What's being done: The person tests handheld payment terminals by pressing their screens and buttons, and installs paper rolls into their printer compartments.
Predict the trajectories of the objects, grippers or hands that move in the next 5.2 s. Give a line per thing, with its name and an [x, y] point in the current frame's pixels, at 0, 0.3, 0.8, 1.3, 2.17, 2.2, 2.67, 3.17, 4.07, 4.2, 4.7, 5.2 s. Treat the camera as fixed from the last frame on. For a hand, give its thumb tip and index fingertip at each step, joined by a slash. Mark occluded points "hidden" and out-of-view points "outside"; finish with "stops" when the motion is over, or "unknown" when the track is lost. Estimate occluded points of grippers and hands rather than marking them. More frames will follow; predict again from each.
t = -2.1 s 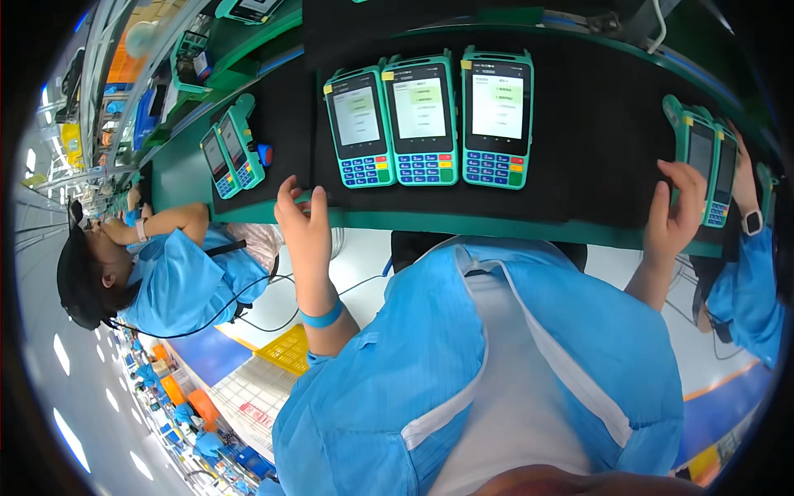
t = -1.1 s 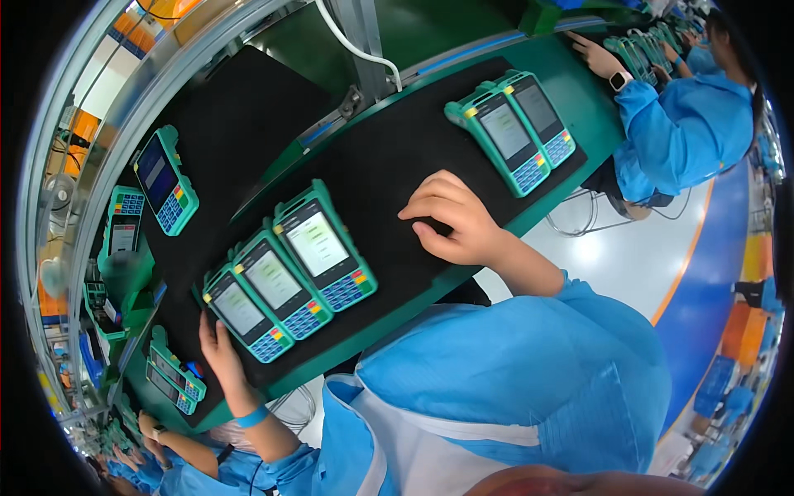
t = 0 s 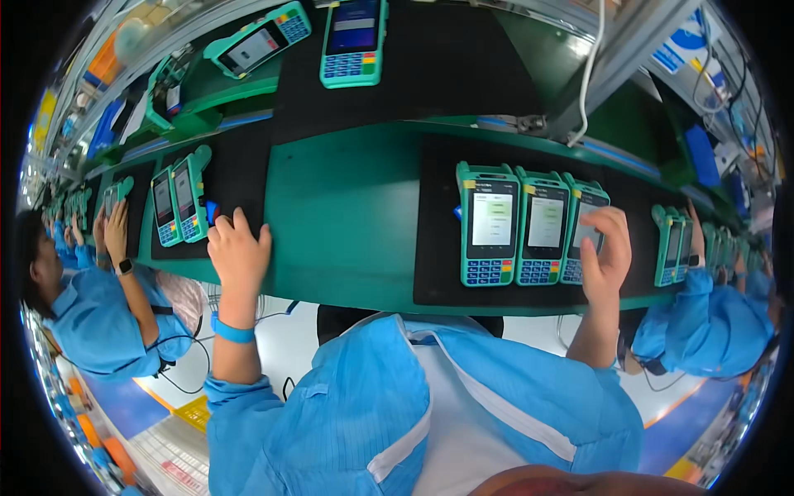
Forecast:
green payment terminal: [165, 207] [165, 217] [165, 216] [253, 221] [249, 205] stops
green payment terminal: [189, 198] [190, 209] [191, 206] [306, 212] stops
black foam mat: [213, 192] [208, 204] [209, 201] [323, 218] stops
left hand: [264, 228]/[242, 211] [252, 238]/[244, 217] [255, 214]/[257, 217] [406, 256]/[405, 256] [269, 245]/[264, 226] [269, 245]/[264, 226] [302, 218]/[294, 198] [297, 224]/[295, 208] [301, 218]/[296, 192] [298, 218]/[293, 193] [300, 215]/[295, 190] [220, 198]/[212, 185]
right hand: [581, 240]/[584, 219] [441, 126]/[416, 79] [400, 7]/outside [324, 246]/[315, 203] outside outside [448, 473]/[308, 476] [452, 437]/[302, 449] [455, 427]/[391, 416] [452, 417]/[375, 392] [420, 377]/[382, 333] [363, 293]/[360, 260]

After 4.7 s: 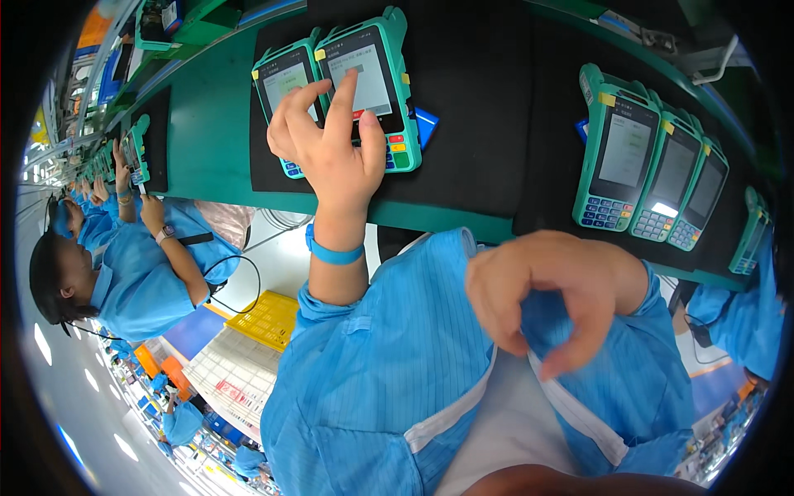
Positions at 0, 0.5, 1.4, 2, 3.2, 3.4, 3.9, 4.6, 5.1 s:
green payment terminal: [288, 99] [288, 99] [369, 95] [370, 94] [357, 87] [354, 88] [363, 105] [451, 101] [457, 117]
green payment terminal: [368, 97] [368, 97] [448, 85] [451, 83] [436, 74] [436, 77] [444, 99] [532, 104] [539, 119]
black foam mat: [387, 114] [387, 114] [387, 114] [387, 114] [390, 90] [382, 90] [392, 103] [435, 105] [437, 115]
left hand: [367, 115]/[357, 80] [246, 107]/[236, 92] [344, 97]/[332, 53] [340, 102]/[328, 53] [251, 71]/[238, 75] [231, 63]/[231, 82] [249, 76]/[239, 79] [303, 72]/[277, 60] [261, 149]/[243, 127]
right hand: [540, 381]/[509, 329] [468, 237]/[469, 192] [471, 183]/[490, 129] [446, 130]/[468, 56] [458, 150]/[486, 58] [450, 157]/[480, 62] [476, 175]/[512, 82] [565, 103]/[607, 49] [594, 93]/[589, 48]

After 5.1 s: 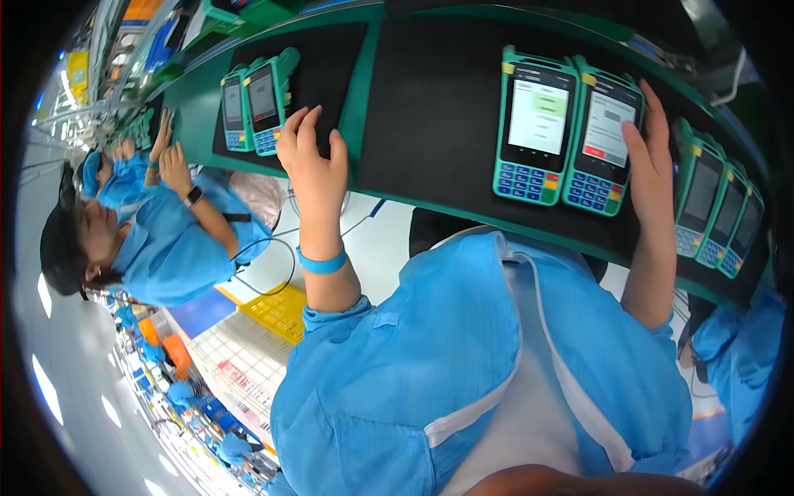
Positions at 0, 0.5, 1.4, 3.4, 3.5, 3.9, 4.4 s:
green payment terminal: [236, 112] [232, 114] [250, 109] [253, 124] stops
green payment terminal: [266, 105] [264, 106] [291, 94] [286, 113] stops
left hand: [335, 134]/[320, 108] [319, 160]/[313, 124] [371, 133]/[358, 110] [241, 147]/[232, 147] [233, 156]/[231, 156] [252, 178]/[243, 174] [370, 202]/[352, 184]
right hand: [647, 123]/[645, 84] [629, 121]/[643, 81] [635, 112]/[637, 74] [658, 137]/[640, 92] [629, 135]/[635, 88] [626, 142]/[638, 100] [632, 135]/[639, 100]

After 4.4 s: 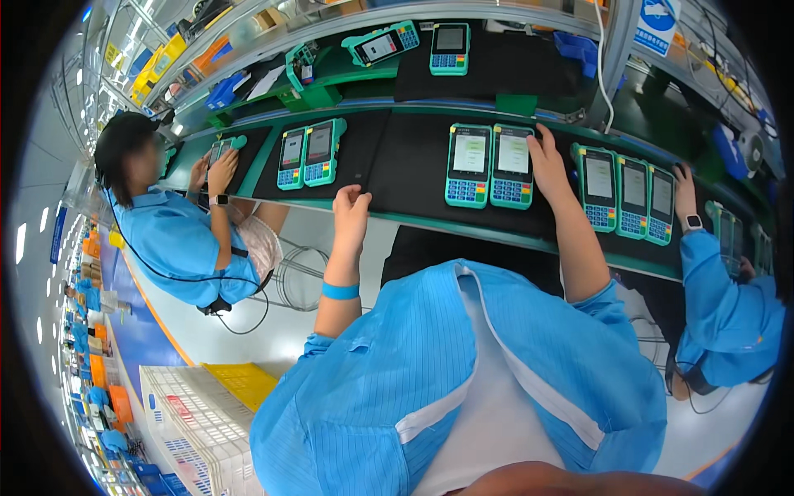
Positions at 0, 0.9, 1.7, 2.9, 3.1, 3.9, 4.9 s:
left hand: [370, 195]/[358, 189] [440, 30]/[432, 16] [463, 28]/[460, 13] [439, 29]/[428, 23] [438, 31]/[430, 24] [441, 36]/[437, 25] [261, 164]/[248, 174]
right hand: [532, 138]/[539, 126] [541, 120]/[540, 112] [542, 132]/[540, 119] stops

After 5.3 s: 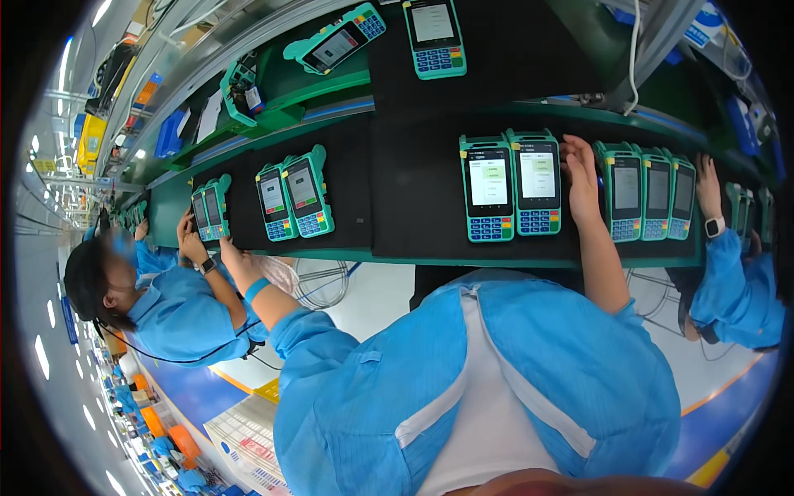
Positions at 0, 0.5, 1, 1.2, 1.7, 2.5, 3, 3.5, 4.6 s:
green payment terminal: [274, 202] [274, 202] [274, 202] [274, 202] [274, 202] [404, 165] [395, 168] stops
green payment terminal: [306, 193] [306, 193] [306, 193] [306, 193] [306, 193] [457, 161] stops
black foam mat: [304, 188] [304, 188] [304, 188] [304, 188] [304, 188] [437, 161] [424, 162] stops
left hand: [228, 230]/[236, 230] [242, 185]/[239, 192] [234, 182]/[222, 188] [226, 176]/[215, 180] [236, 199]/[226, 205] [362, 150]/[338, 151] [363, 151]/[338, 151] [387, 133]/[377, 136] [363, 145]/[354, 146]
right hand: [570, 156]/[566, 138] [427, 231]/[415, 205] [376, 243]/[368, 204] [378, 244]/[370, 205] [382, 249]/[376, 216] [553, 229]/[548, 204] unknown

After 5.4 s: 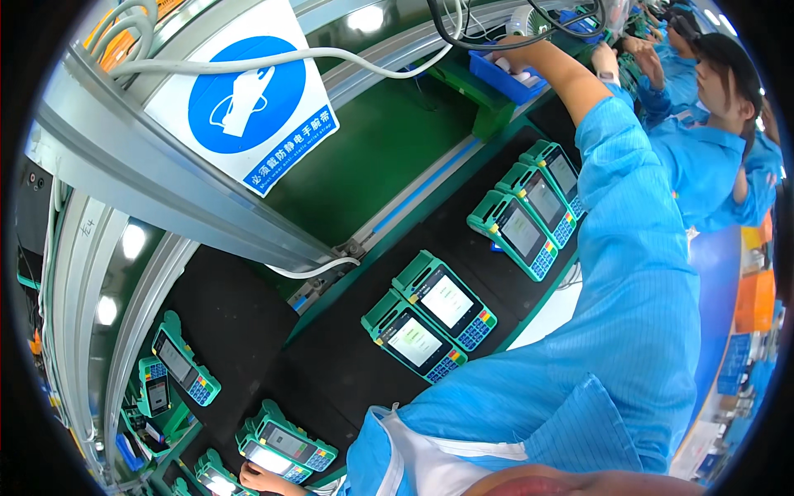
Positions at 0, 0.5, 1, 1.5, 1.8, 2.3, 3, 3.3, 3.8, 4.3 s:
white paper roll: hidden hidden [508, 125] [406, 332] [401, 348] [369, 332] [379, 323] [379, 328] stops
white paper roll: hidden hidden [535, 119] [440, 325] [432, 337] [407, 315] [411, 292] stops
left hand: [248, 462]/[248, 464] [247, 465]/[245, 466] outside [404, 395]/[398, 365] [403, 377]/[395, 351] [371, 341]/[366, 325] [381, 338]/[374, 338] [382, 341]/[373, 341] [382, 340]/[373, 338] [380, 344]/[374, 347]
right hand: [520, 72]/[495, 62] [525, 64]/[513, 41] [517, 138]/[509, 104] [423, 339]/[418, 318] [422, 345]/[418, 330] [408, 334]/[394, 308] [423, 301]/[403, 285] [421, 304]/[400, 286] [420, 306]/[405, 291] [414, 300]/[406, 285]

